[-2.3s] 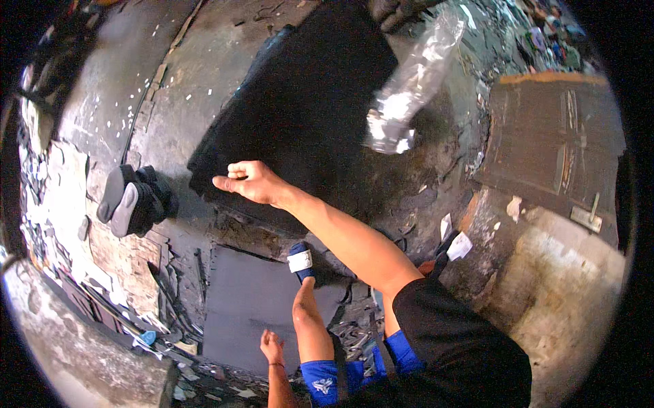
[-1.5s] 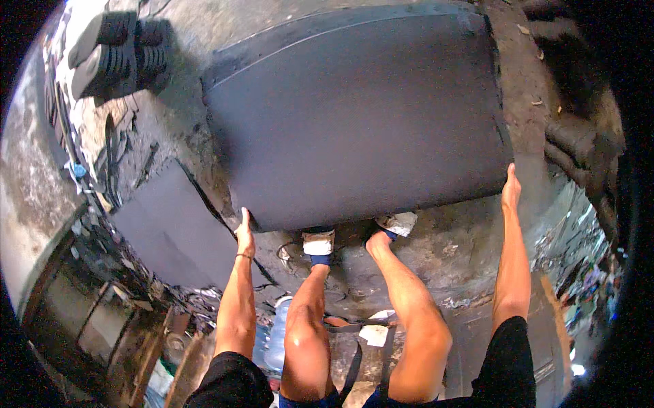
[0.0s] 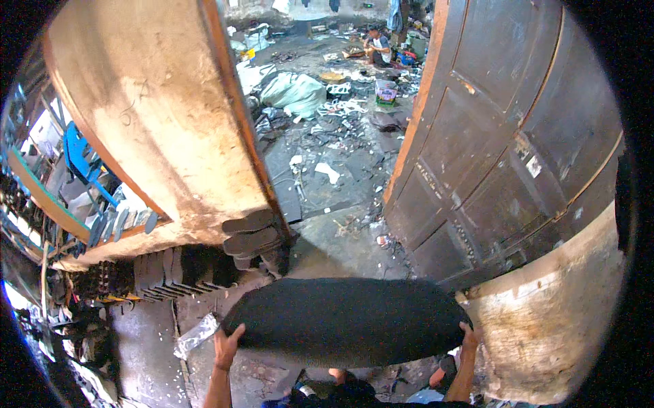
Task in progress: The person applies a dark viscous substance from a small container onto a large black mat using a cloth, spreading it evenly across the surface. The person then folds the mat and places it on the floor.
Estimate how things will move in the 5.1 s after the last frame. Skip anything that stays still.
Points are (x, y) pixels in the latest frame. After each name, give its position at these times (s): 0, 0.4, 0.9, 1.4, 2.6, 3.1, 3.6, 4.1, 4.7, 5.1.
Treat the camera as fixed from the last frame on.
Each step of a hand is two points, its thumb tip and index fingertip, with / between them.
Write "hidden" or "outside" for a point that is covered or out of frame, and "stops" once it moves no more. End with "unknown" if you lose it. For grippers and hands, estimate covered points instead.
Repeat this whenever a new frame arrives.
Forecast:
large black mat: (345, 321) (413, 231) (378, 107) (348, 59) (333, 17) (323, 14) (315, 8) (312, 9) (310, 10) (306, 13)
left hand: (245, 327)/(240, 322) (348, 196)/(335, 204) (374, 116)/(361, 122) (349, 74)/(342, 78) (337, 28)/(336, 31) (321, 25)/(318, 29) (306, 16)/(305, 18) (292, 19)/(291, 20) (289, 18)/(285, 22) (288, 22)/(288, 24)
right hand: (464, 325)/(469, 324) (503, 342)/(499, 342) (488, 262)/(484, 267) (426, 156)/(425, 165) (386, 39)/(388, 43) (366, 34)/(367, 38) (351, 24)/(352, 26) (338, 16)/(338, 17) (327, 11)/(328, 12) (315, 12)/(316, 13)

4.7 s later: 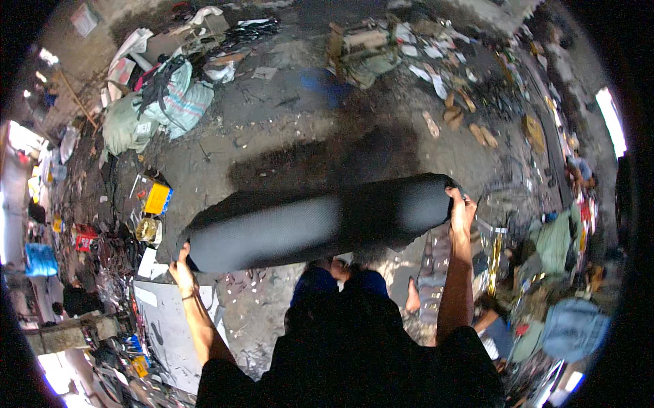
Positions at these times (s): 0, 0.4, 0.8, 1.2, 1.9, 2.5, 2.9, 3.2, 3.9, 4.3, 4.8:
large black mat: (322, 222) (301, 147) (271, 136) (322, 160) (339, 171) (340, 141) (348, 152) (344, 153) (345, 153) (368, 146) (402, 148)
left hand: (186, 246)/(182, 252) (200, 207)/(204, 206) (231, 219)/(227, 219) (356, 208)/(359, 215) (384, 198)/(390, 213) (368, 108)/(367, 117) (349, 96)/(348, 107) (348, 103)/(350, 115) (342, 105)/(338, 113) (386, 90)/(396, 102) (451, 76)/(452, 79)
right hand: (452, 188)/(450, 190) (363, 59)/(367, 62) (308, 43)/(309, 46) (329, 95)/(331, 97) (322, 114)/(325, 114) (356, 93)/(353, 94) (346, 101)/(343, 102) (345, 102)/(343, 104) (358, 102)/(353, 106) (384, 93)/(383, 98) (399, 94)/(396, 101)

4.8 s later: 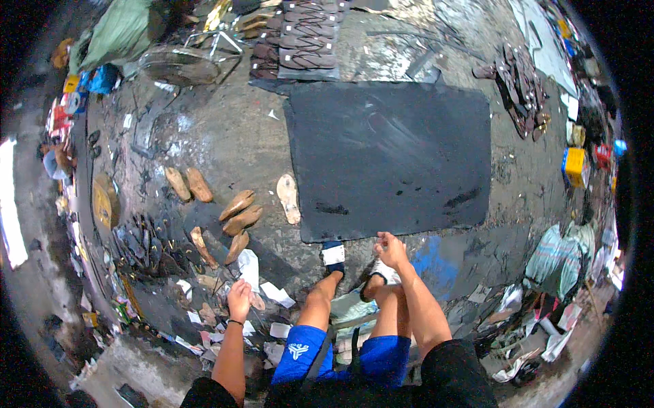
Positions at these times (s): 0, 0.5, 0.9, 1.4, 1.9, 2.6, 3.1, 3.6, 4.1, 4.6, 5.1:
small yellow glue container: hidden hidden hidden hidden hidden (170, 298) (180, 298) (181, 299) (181, 299) (194, 300) (203, 350)
brown cover sheet: hidden hidden (182, 294) (182, 294) (182, 294) (182, 302) (216, 333) (212, 337) (231, 339) stops
small dark spreader pad: hidden hidden hidden (176, 293) (176, 293) (180, 304) (189, 318) (200, 334) (177, 295) (170, 287) (285, 322)
left hand: (250, 289)/(245, 281) (275, 324)/(272, 322) (322, 345)/(325, 343) (327, 374)/(330, 369) (254, 352)/(256, 351) (181, 305)/(185, 314) (214, 338)/(213, 336) (210, 346)/(202, 340) (228, 346)/(224, 343) (205, 304)/(207, 302) (210, 360)/(212, 357)
right hand: (375, 246)/(380, 235) (433, 255)/(435, 258) (395, 96)/(408, 101) (200, 272)/(203, 262) (177, 294)/(180, 289) (178, 309)/(178, 304) (183, 303)/(185, 300) (193, 342)/(202, 328) (172, 299)/(175, 296) (161, 287)/(165, 284) (281, 325)/(283, 322)

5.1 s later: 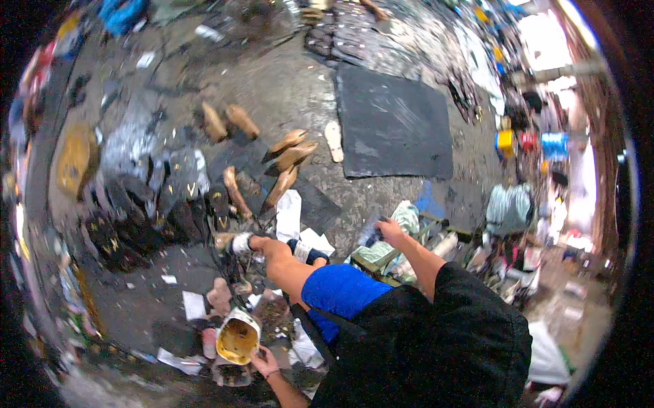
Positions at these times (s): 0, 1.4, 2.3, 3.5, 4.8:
small yellow glue container: (238, 338) (428, 108) (455, 184) (449, 197) (449, 197)
small dark spreader pad: (370, 231) (466, 235) (430, 213) (439, 222) (439, 222)
left hand: (250, 350)/(250, 346) (418, 115)/(413, 115) (443, 181)/(442, 180) (403, 136)/(399, 131) (379, 115)/(377, 108)
right hand: (372, 229)/(372, 227) (473, 235)/(473, 241) (435, 216)/(437, 217) (422, 172)/(424, 179) (426, 169)/(430, 169)

